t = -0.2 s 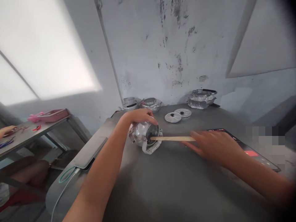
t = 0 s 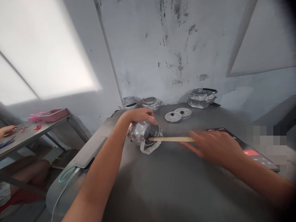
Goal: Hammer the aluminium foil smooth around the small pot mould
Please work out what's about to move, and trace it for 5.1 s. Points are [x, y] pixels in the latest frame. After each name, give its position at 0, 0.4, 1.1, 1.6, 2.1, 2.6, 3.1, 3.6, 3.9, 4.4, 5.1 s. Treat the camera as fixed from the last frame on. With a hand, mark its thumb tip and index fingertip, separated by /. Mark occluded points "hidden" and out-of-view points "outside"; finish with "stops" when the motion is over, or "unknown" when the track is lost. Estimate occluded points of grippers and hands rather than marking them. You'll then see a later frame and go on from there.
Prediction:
wooden-handled hammer: [179, 139] [177, 139] [167, 145] [171, 147] [169, 147] [168, 144] [169, 145] [170, 143] [171, 145] stops
left hand: [157, 124]/[154, 121] [158, 124]/[157, 120] [158, 127]/[157, 123] [158, 126]/[154, 114] [160, 124]/[157, 115] stops
right hand: [184, 142]/[198, 142] [183, 143]/[194, 141] [185, 157]/[164, 143] [175, 151]/[171, 154] [176, 152]/[164, 141] [176, 151]/[166, 139] [176, 151]/[166, 139] [177, 151]/[167, 139] [178, 151]/[168, 142] [180, 150]/[171, 140] [181, 151]/[174, 147]

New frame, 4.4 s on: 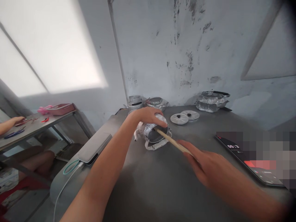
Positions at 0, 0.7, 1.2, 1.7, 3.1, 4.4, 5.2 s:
small foil-wrapped metal pot: [153, 130] [153, 130] [153, 130] [153, 130] [163, 114] [160, 115] [160, 117]
wooden-handled hammer: [180, 147] [180, 149] [180, 148] [181, 148] [189, 142] [188, 138] [183, 140]
left hand: [168, 126]/[164, 116] [168, 126]/[165, 117] [168, 126]/[165, 116] [168, 126]/[164, 116] [171, 121]/[178, 93] [154, 122]/[160, 98] [151, 125]/[161, 101]
right hand: [187, 155]/[178, 143] [189, 155]/[180, 151] [188, 155]/[181, 153] [190, 156]/[182, 154] [193, 147]/[184, 141] [192, 144]/[188, 142] [189, 147]/[186, 146]

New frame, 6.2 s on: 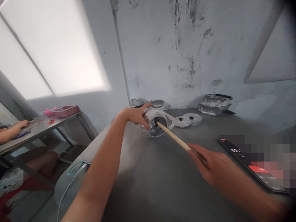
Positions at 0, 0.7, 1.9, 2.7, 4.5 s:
small foil-wrapped metal pot: [155, 121] [153, 130] stops
wooden-handled hammer: [181, 143] [180, 149] [178, 149] stops
left hand: [151, 129]/[153, 104] [166, 121]/[158, 108] [169, 119]/[164, 123] stops
right hand: [190, 152]/[185, 150] [187, 156]/[185, 159] [187, 156]/[180, 148] [187, 156]/[178, 147] [184, 155]/[178, 146]

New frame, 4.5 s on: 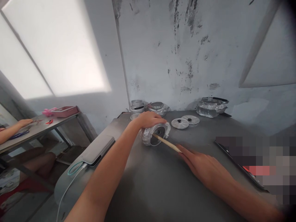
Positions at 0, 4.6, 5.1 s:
right hand: [182, 155]/[176, 147] [188, 153]/[177, 143] [194, 156]/[182, 144]

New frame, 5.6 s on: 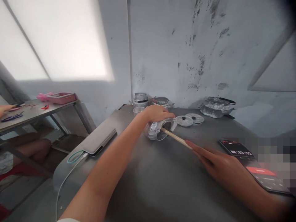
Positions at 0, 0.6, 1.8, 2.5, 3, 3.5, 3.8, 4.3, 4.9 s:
wooden-handled hammer: [185, 143] [184, 144] [186, 144] [183, 149] [188, 152] [189, 149] [184, 148] [184, 147] [179, 149]
left hand: [174, 116]/[171, 119] [175, 116]/[170, 119] [176, 116]/[170, 119] [174, 123]/[170, 119] [183, 133]/[178, 124] [169, 134]/[174, 121] [173, 125]/[171, 119] [178, 122]/[172, 121] [178, 124]/[173, 122]
right hand: [199, 156]/[187, 142] [197, 154]/[186, 142] [198, 154]/[187, 141] [194, 157]/[184, 146] [195, 158]/[187, 156] [197, 157]/[190, 157] [195, 157]/[188, 157] [194, 155]/[184, 144] [191, 159]/[180, 148]

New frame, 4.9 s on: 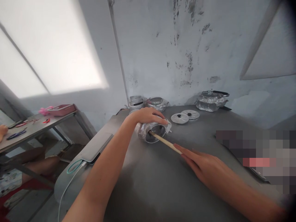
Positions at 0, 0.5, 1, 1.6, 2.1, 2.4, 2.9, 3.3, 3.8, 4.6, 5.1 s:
wooden-handled hammer: [173, 147] [175, 154] [167, 159] [167, 156] [170, 153] [167, 154] [167, 152] [165, 150] [165, 148] [163, 153] [164, 151]
right hand: [185, 157]/[174, 147] [179, 160]/[172, 157] [163, 156]/[166, 167] [166, 156]/[165, 166] [169, 151]/[168, 162] [168, 153]/[168, 164] [166, 151]/[166, 163] [166, 150]/[166, 160] [165, 148]/[163, 158] [163, 151]/[163, 163] [164, 150]/[162, 160]

